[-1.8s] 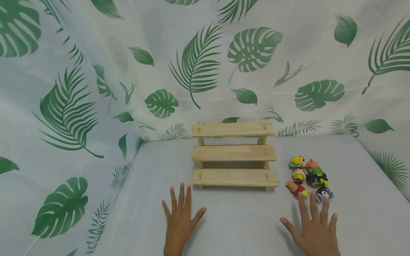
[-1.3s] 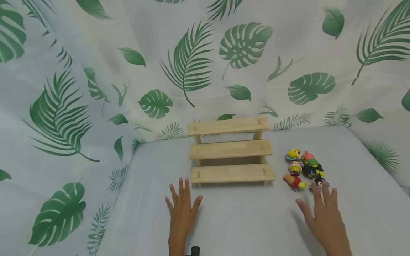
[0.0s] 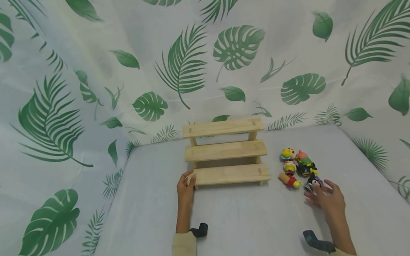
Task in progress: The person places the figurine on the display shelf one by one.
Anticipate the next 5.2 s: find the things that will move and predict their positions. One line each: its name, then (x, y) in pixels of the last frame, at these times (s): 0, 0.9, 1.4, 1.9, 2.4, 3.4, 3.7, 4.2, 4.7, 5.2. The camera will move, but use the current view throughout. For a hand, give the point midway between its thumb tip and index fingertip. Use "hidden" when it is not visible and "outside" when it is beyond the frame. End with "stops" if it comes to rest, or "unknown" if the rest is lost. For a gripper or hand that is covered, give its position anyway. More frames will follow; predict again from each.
purple figurine with black pointed ears: (313, 183) (318, 184) (318, 186) (303, 170) (267, 156) (226, 135) (218, 129) (208, 127) (205, 125) (203, 123)
right hand: (327, 181) (322, 182) (322, 181) (305, 166) (275, 151) (231, 136) (223, 130) (215, 127) (211, 124) (210, 123)

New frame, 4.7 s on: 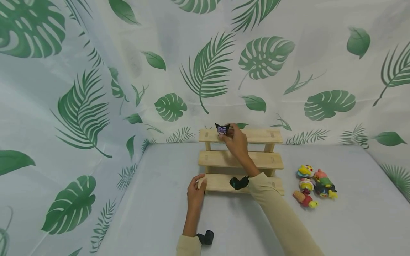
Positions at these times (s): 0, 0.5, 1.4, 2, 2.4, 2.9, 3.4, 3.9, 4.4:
right hand: (229, 130) (228, 129) (227, 132) (226, 132) (227, 131) (232, 133) (258, 146) (309, 168) (354, 182)

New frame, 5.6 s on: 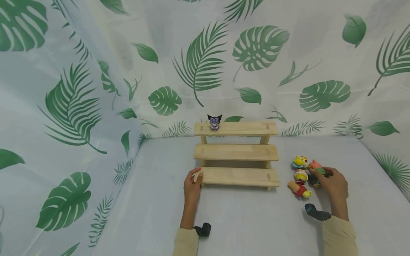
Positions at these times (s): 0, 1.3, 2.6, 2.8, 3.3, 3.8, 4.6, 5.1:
pink and green figurine: (317, 168) (330, 165) (323, 163) (321, 161) (313, 157) (302, 155) (296, 153) (291, 149)
right hand: (326, 169) (338, 166) (336, 162) (330, 160) (319, 159) (307, 155) (300, 152) (295, 148)

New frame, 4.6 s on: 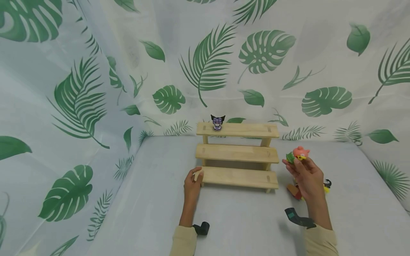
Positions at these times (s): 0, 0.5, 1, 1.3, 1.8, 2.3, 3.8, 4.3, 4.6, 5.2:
pink and green figurine: (298, 155) (293, 152) (290, 147) (287, 142) (277, 132) (265, 125) (254, 122) stops
right hand: (301, 155) (297, 151) (292, 147) (290, 142) (281, 133) (270, 125) (261, 125) stops

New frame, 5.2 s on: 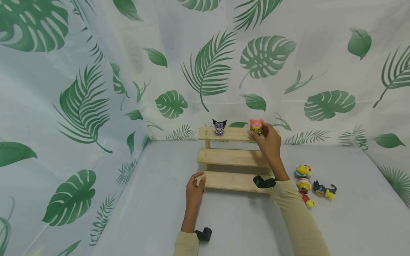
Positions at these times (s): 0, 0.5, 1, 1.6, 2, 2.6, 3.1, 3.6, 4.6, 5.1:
right hand: (262, 128) (262, 128) (262, 129) (262, 129) (264, 132) (271, 145) (284, 158) (304, 165) (316, 165) (312, 168)

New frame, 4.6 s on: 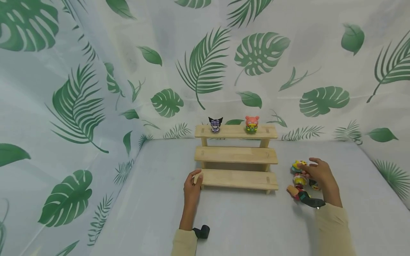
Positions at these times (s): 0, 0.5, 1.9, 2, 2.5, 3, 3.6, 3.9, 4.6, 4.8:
yellow figurine with white and blue hood: (299, 167) (300, 166) (300, 156) (300, 156) (300, 156) (293, 151) (248, 148) (233, 150) (221, 150) (219, 148)
right hand: (311, 161) (308, 164) (309, 153) (308, 152) (306, 151) (295, 149) (253, 150) (239, 151) (228, 152) (227, 151)

